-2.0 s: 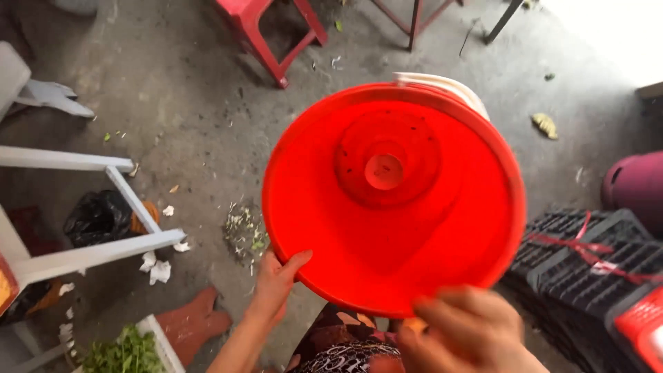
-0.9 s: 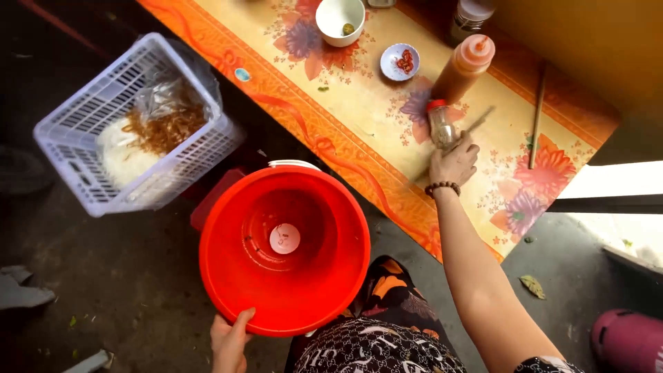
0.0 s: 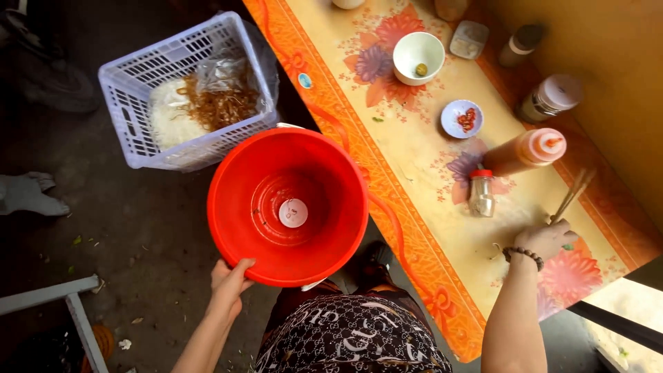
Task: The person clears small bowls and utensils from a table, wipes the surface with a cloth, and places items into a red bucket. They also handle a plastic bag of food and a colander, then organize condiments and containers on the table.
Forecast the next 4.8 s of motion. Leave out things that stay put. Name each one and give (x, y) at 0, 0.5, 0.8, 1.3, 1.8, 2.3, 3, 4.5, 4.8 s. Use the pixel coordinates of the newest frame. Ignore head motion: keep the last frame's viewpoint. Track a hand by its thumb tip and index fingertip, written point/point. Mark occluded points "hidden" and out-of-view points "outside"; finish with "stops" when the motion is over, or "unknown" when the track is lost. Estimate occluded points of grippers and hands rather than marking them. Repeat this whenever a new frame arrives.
red plastic bucket: (288, 206) (278, 188) (255, 190) (212, 132) (228, 71) (231, 72) (208, 43) outside outside
wooden chopsticks: (570, 199) (328, 169) (261, 199) (338, 39) stops
small white bowl: (418, 58) (418, 58) (418, 58) (418, 58) (432, 38) (286, 83) (352, 49) stops
glass jar of orange sauce: (452, 8) (452, 8) (452, 8) (452, 8) (452, 8) (452, 8) (452, 8) outside outside
left hand: (253, 259)/(243, 257) (228, 226)/(220, 214) (198, 226)/(194, 209) (148, 180)/(145, 167) (174, 116)/(166, 115) (171, 119)/(167, 113) (153, 93)/(142, 84) outside/(242, 12) outside/(243, 7)
right hand: (553, 228)/(556, 222) (342, 198)/(352, 187) (277, 193)/(283, 172) (419, 85)/(438, 76) (421, 58)/(440, 49) (278, 87)/(287, 46) (413, 8)/outside outside outside

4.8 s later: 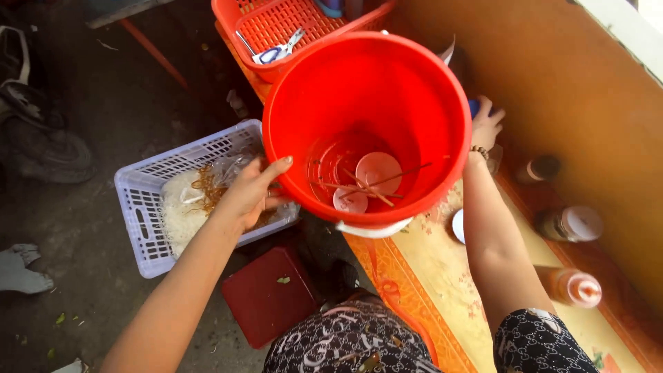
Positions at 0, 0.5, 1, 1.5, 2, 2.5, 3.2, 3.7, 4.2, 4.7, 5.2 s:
red plastic bucket: (367, 133) (371, 168) stops
glass jar of orange sauce: (473, 114) (424, 219) (408, 279) (414, 281) (421, 280) (418, 276) (430, 276) (441, 289) stops
round blue jar lid: (473, 108) (421, 222) (411, 299) (439, 308) (464, 309) (478, 308) outside stops
small pale blue chili dish: (460, 225) (460, 225) (460, 225) (460, 225) (460, 225) (460, 225) (460, 225) (477, 235) (433, 261) (438, 265) (440, 264)
left hand: (293, 157)/(286, 158) (295, 214)/(304, 219) (402, 300)/(406, 249) (402, 296)/(414, 251) (411, 290)/(414, 245) (411, 289)/(405, 248) (410, 292)/(414, 245) (405, 276)/(404, 241) (407, 264)/(416, 236) (412, 270)/(428, 240) (412, 271)/(429, 241)
right hand: (456, 120)/(479, 101) (410, 217)/(439, 193) (397, 272)/(428, 253) (398, 282)/(413, 253) (402, 281)/(418, 246) (406, 252)/(411, 255) (471, 252)/(477, 254) (484, 249)/(488, 244) (450, 273)/(456, 262) (437, 275)/(443, 260) (429, 276)/(431, 266)

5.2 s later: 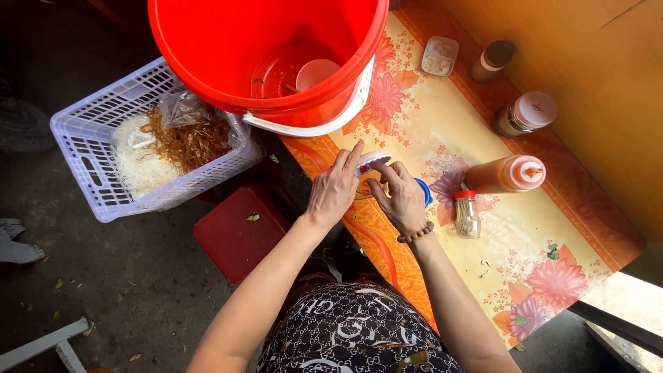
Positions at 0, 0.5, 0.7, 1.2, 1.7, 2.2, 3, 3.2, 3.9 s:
round blue jar lid: (420, 193) (420, 193) (420, 193) (413, 195) (373, 170) (387, 159) (341, 206) (330, 214) (326, 202)
small pale blue chili dish: (372, 162) (373, 162) (365, 155) (316, 161) (339, 155) (332, 155) stops
orange sauce squeeze bottle: (504, 175) (504, 175) (504, 175) (504, 175) (504, 175) (504, 175) (498, 173) (474, 163) (419, 145)
left hand: (350, 176)/(362, 141) (350, 176)/(364, 141) (340, 167)/(351, 134) (308, 178)/(308, 166) (328, 172)/(318, 164) (329, 183)/(316, 165) (371, 205)/(357, 158) stops
right hand: (368, 180)/(371, 170) (364, 182)/(368, 176) (376, 181)/(380, 179) (395, 210)/(408, 175) (353, 196)/(366, 152) (346, 198)/(364, 157) (475, 171)/(525, 161) (452, 167)/(499, 149) (400, 163)/(437, 130)

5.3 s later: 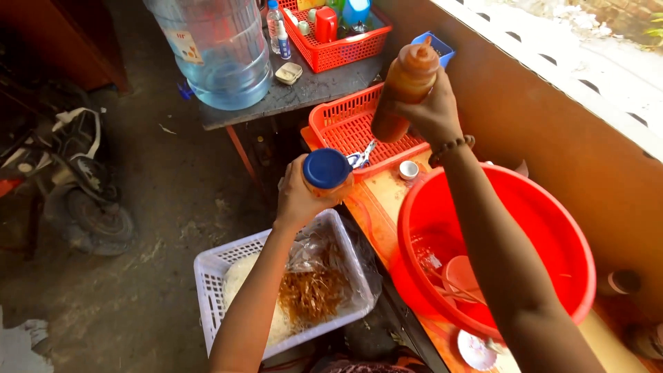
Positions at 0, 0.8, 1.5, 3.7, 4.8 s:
red plastic bucket: (495, 254) (495, 254) (495, 254) outside hidden
glass jar of orange sauce: (327, 183) (343, 133) (381, 132) (406, 138) (406, 138)
round blue jar lid: (326, 169) (344, 121) (383, 124) (404, 129) (404, 129)
orange sauce squeeze bottle: (405, 91) (415, 110) (423, 128) (429, 123) (429, 123)
white-lidded condiment jar: outside outside outside outside (639, 335)
left hand: (346, 195)/(312, 159) (355, 149)/(336, 117) (387, 148)/(374, 121) (577, 369)/(605, 363) (628, 356)/(652, 326)
right hand: (385, 109)/(415, 71) (402, 82)/(413, 83) (424, 131)/(436, 119) outside unknown

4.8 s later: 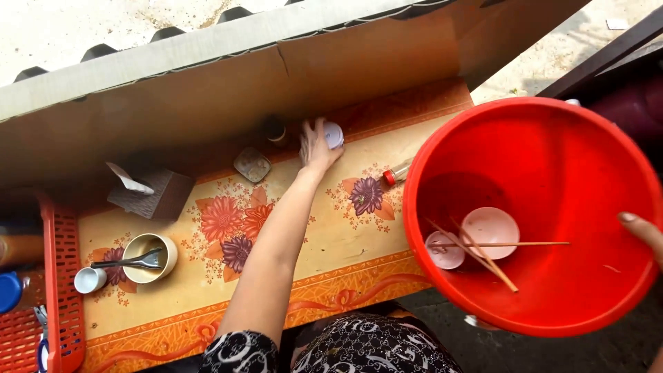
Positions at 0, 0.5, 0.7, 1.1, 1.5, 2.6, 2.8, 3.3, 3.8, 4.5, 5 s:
red-capped toothpick jar: (399, 172) (399, 172) (399, 172) (399, 172) (399, 172) (399, 172) (399, 172) (369, 155) (300, 180) outside outside
white-lidded condiment jar: (329, 137) (306, 227) (284, 260) (247, 269) (214, 291) (246, 249) (246, 248) stops
dark-capped spice shaker: (276, 132) (276, 132) (276, 132) (276, 132) (276, 132) (276, 132) (276, 132) (276, 132) (301, 134) (10, 332) (28, 319)
left hand: (344, 153)/(326, 121) (321, 241)/(299, 205) (305, 272)/(273, 239) (281, 277)/(254, 256) (249, 298)/(222, 275) (270, 259)/(237, 240) (265, 261)/(229, 237) (283, 172)/(259, 138) (312, 142)/(293, 119) (44, 313)/outside (52, 315)/(12, 318)

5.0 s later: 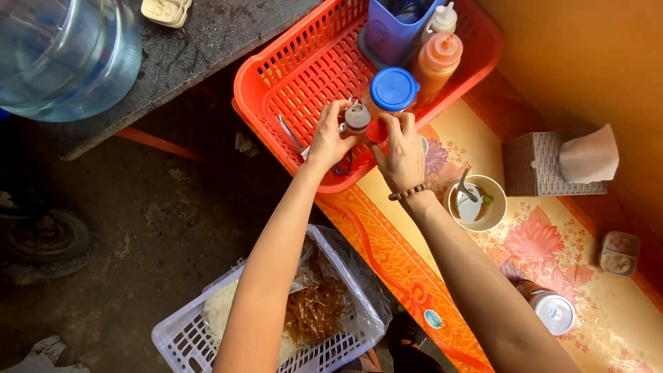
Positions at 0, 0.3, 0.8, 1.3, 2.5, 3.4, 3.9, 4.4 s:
red-capped toothpick jar: (377, 131) (372, 133) hidden hidden (343, 161) stops
brown woven tissue box: (552, 164) (552, 164) (552, 164) (552, 164) (573, 165) (330, 40) (343, 66) (338, 74)
blue-handled scissors: (341, 160) (341, 160) (341, 160) (341, 160) (341, 160) (275, 109) outside hidden
white paper napkin: (308, 153) (313, 152) (321, 149) (304, 107) hidden hidden hidden hidden
left hand: (361, 137)/(349, 104) (343, 133)/(351, 102) (322, 153)/(320, 138) (294, 120)/(294, 109) (408, 174)/(407, 160) (271, 142)/(257, 105) outside outside
right hand: (369, 144)/(381, 117) (366, 143)/(369, 110) (361, 148)/(359, 120) (360, 147)/(354, 119) (548, 188)/(586, 178) (356, 79)/(351, 56) (345, 87)/(339, 65) (350, 101)/(336, 81)

